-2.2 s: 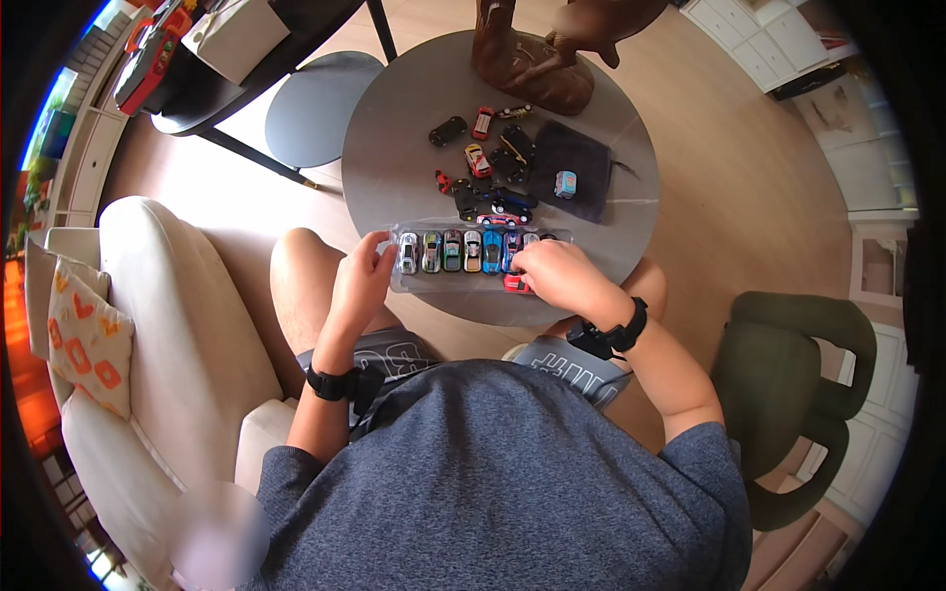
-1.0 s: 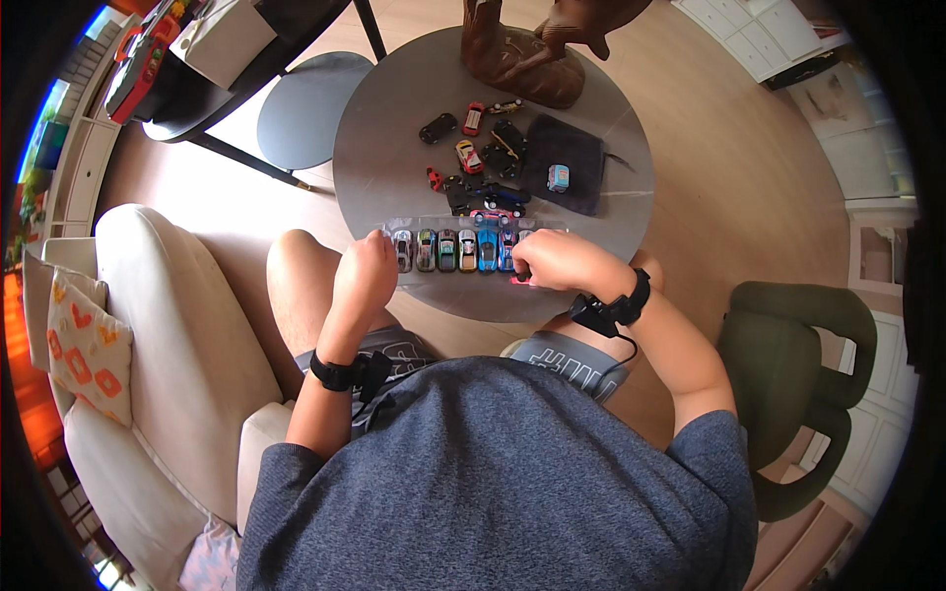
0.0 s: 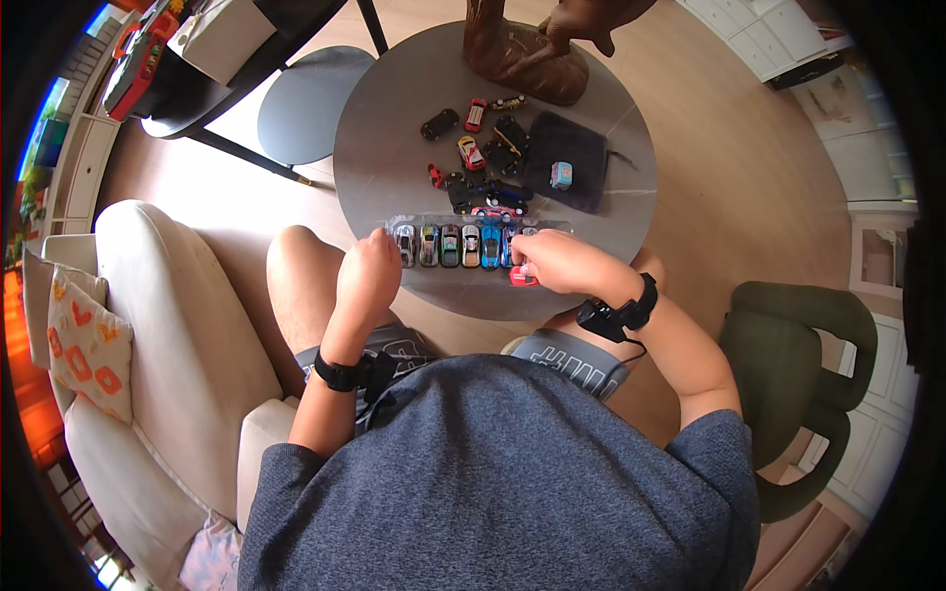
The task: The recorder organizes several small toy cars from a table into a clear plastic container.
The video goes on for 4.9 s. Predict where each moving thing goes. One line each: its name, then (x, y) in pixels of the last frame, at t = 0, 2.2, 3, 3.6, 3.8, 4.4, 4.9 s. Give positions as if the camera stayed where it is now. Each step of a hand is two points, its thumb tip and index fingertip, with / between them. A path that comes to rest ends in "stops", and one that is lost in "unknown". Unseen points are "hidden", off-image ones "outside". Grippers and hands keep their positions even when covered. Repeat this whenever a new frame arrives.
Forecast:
right hand: (525, 271)/(520, 261) (533, 280)/(538, 273) (529, 272)/(520, 269) (519, 277)/(508, 261) (528, 277)/(517, 271) (539, 276)/(538, 265) (535, 281)/(536, 271)

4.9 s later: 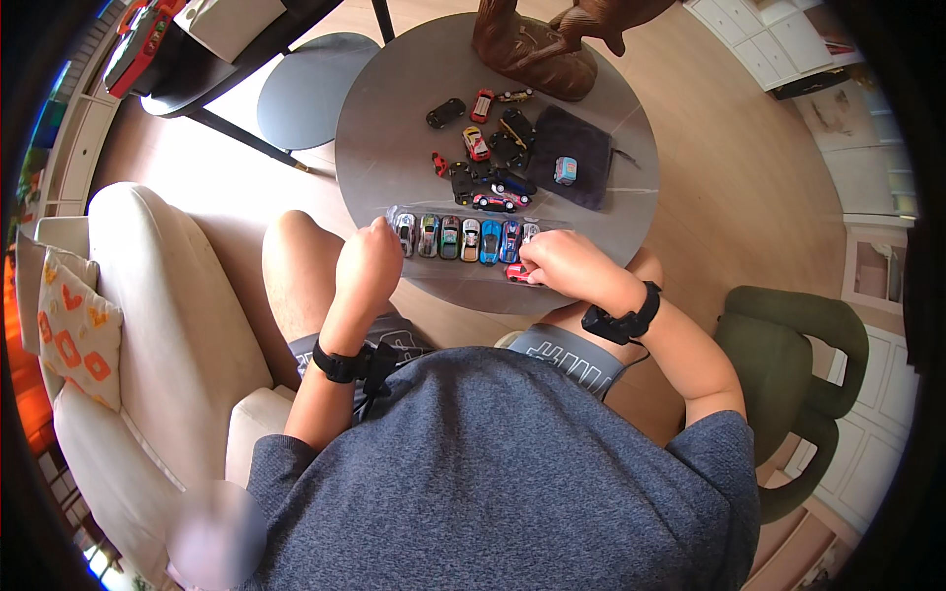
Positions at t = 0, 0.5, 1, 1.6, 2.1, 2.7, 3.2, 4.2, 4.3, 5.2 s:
yellow, white and red toy car: (476, 143) (476, 143) (476, 143) (476, 143) (476, 143) (468, 138) (475, 151) (486, 269) stops
right hand: (534, 275)/(535, 266) (534, 276)/(532, 263) (535, 281)/(530, 275) (533, 276)/(528, 270) (550, 226)/(547, 220) (468, 151)/(476, 132) (483, 150)/(487, 129) (500, 268)/(492, 261) (500, 264)/(494, 257) (502, 237)/(491, 228)

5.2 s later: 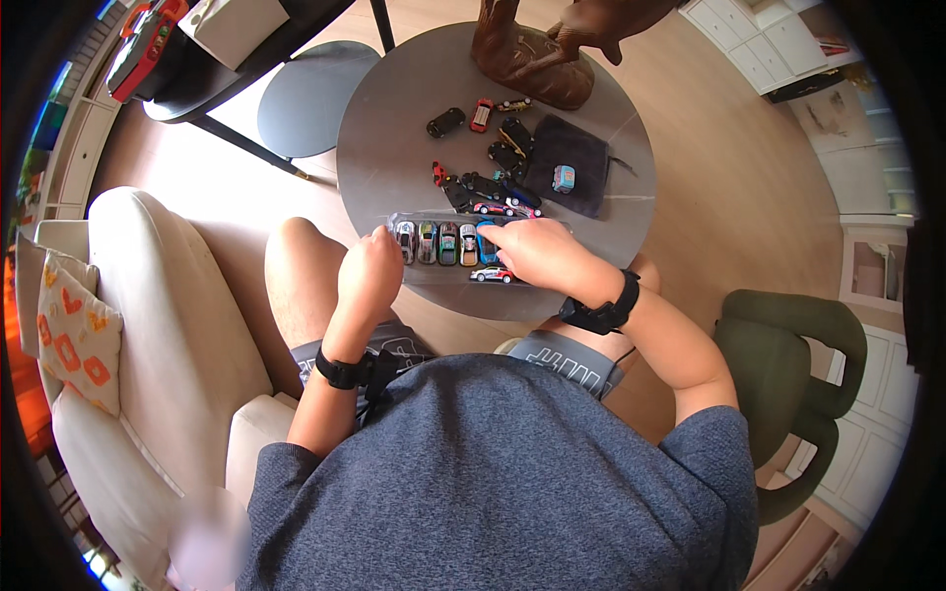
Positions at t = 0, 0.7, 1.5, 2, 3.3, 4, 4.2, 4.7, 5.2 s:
yellow, white and red toy car: (491, 275) (489, 275) (479, 275) (519, 211) (537, 221) (514, 239) (494, 270) (489, 283) (487, 284)
left hand: (391, 238)/(385, 249) (392, 239)/(386, 248) (393, 238)/(386, 249) (391, 240)/(384, 248) (451, 277)/(445, 263) (437, 291)/(443, 285) (436, 294)/(443, 287) stops
right hand: (501, 245)/(490, 236) (504, 276)/(496, 270) (491, 277)/(484, 264) (526, 224)/(534, 207) (537, 233)/(531, 212) (525, 247)/(512, 225) (508, 273)/(497, 259) (497, 285)/(493, 276) (498, 289)/(493, 273)

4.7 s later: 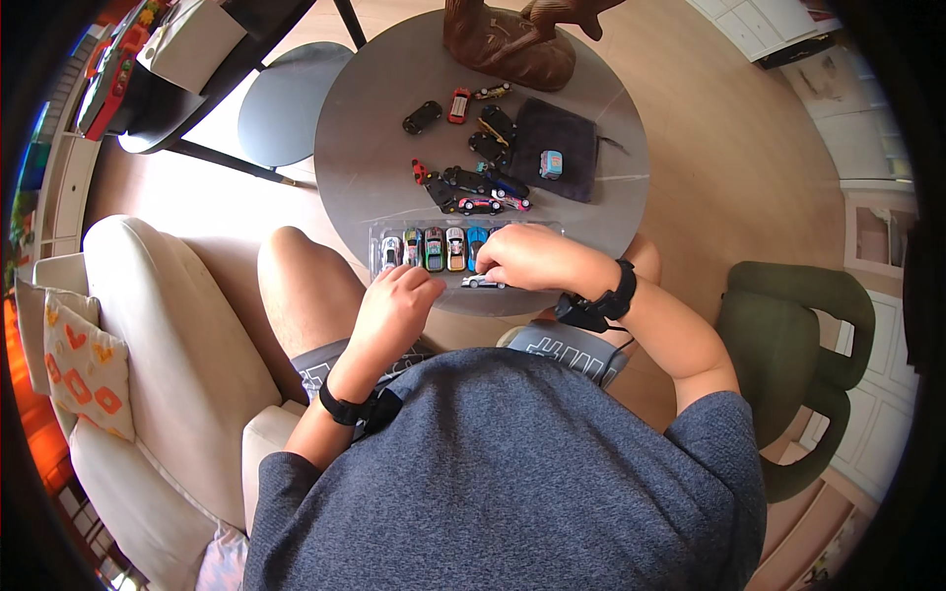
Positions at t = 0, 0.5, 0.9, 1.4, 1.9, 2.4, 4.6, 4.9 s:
yellow, white and red toy car: (480, 281) (478, 281) (476, 281) (475, 281) (472, 279) (473, 278) (511, 250) (484, 258)
light blue toy sports car: (476, 241) (476, 241) (476, 241) (476, 241) (476, 241) hidden (431, 271) (386, 271)
left hand: (429, 298)/(437, 289) (429, 300)/(437, 292) (432, 300)/(439, 291) (430, 300)/(437, 293) (437, 298)/(438, 292) (439, 296)/(439, 293) (420, 279)/(412, 260) (384, 276)/(373, 261)
right hand: (490, 281)/(485, 271) (492, 284)/(486, 267) (487, 282)/(473, 271) (483, 282)/(471, 276) (484, 275)/(479, 267) (489, 278)/(491, 271) (510, 272)/(498, 232) (479, 281)/(475, 247)

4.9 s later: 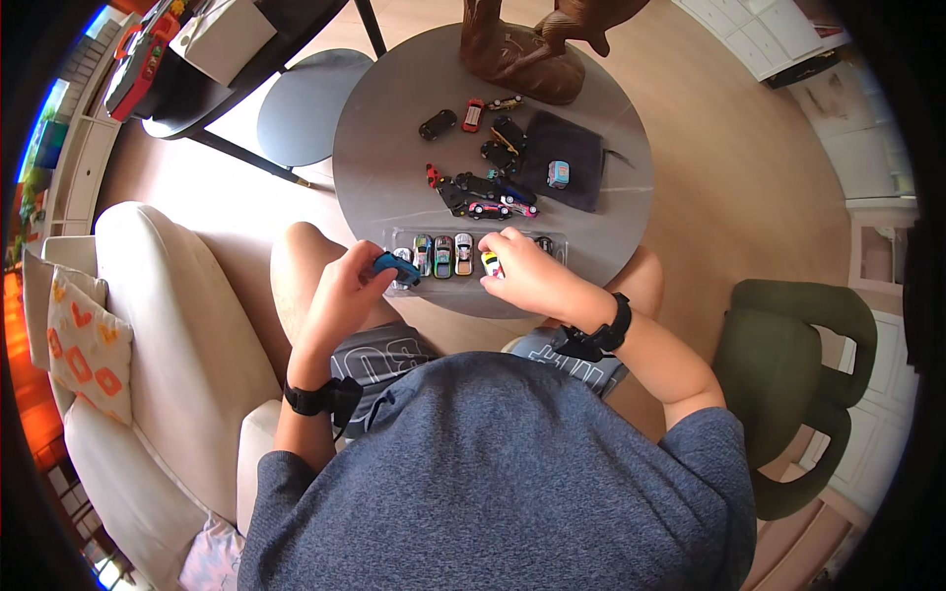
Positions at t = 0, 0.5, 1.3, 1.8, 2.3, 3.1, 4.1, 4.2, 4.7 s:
light blue toy sports car: (396, 267) (404, 265) (414, 263) (491, 279) (479, 279) (474, 288) (473, 286) (473, 286) hidden
gold toy car: (504, 140) (504, 140) (504, 140) (504, 140) (504, 140) (504, 140) (473, 208) (449, 255) (431, 278)
left hand: (393, 273)/(383, 259) (403, 268)/(399, 246) (413, 266)/(407, 245) (439, 292)/(437, 270) (433, 288)/(432, 288) (433, 296)/(430, 295) (417, 276)/(410, 261) (394, 268)/(385, 253) (410, 295)/(389, 287)
right hand: (485, 284)/(482, 251) (477, 288)/(484, 280) (484, 264)/(486, 250) (500, 288)/(497, 269) (531, 245)/(525, 236) (486, 284)/(476, 282) (484, 198)/(473, 197) (457, 249)/(447, 246) (438, 271)/(436, 269)

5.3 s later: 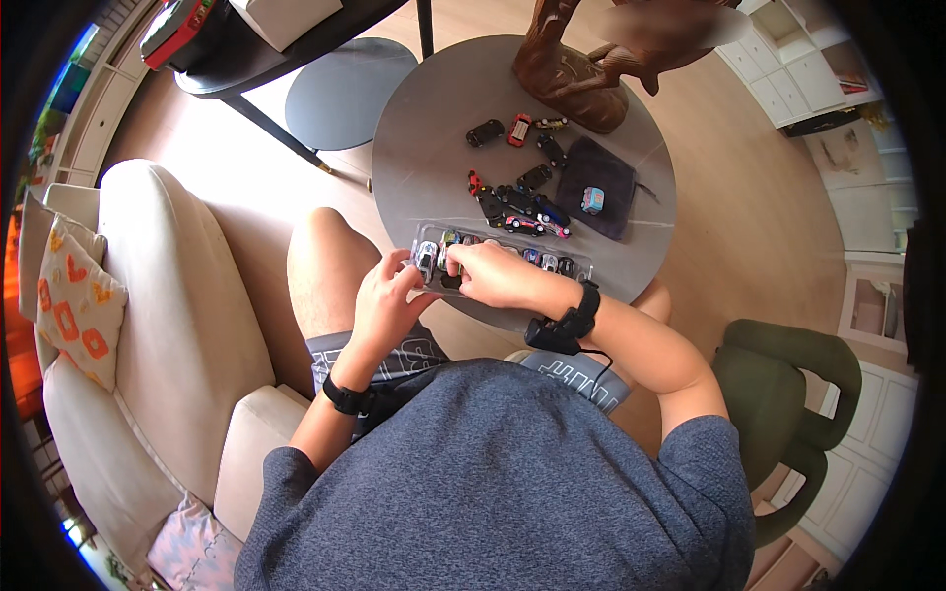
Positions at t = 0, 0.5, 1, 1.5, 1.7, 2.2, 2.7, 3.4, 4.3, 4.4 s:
right hand: (463, 282)/(460, 274) (472, 294)/(467, 289) (457, 291)/(459, 283) (459, 284)/(464, 275) (461, 282)/(462, 274) (458, 277)/(457, 272) (458, 279)/(456, 276) (522, 246)/(512, 237) (450, 287)/(438, 290) (450, 284)/(434, 283)

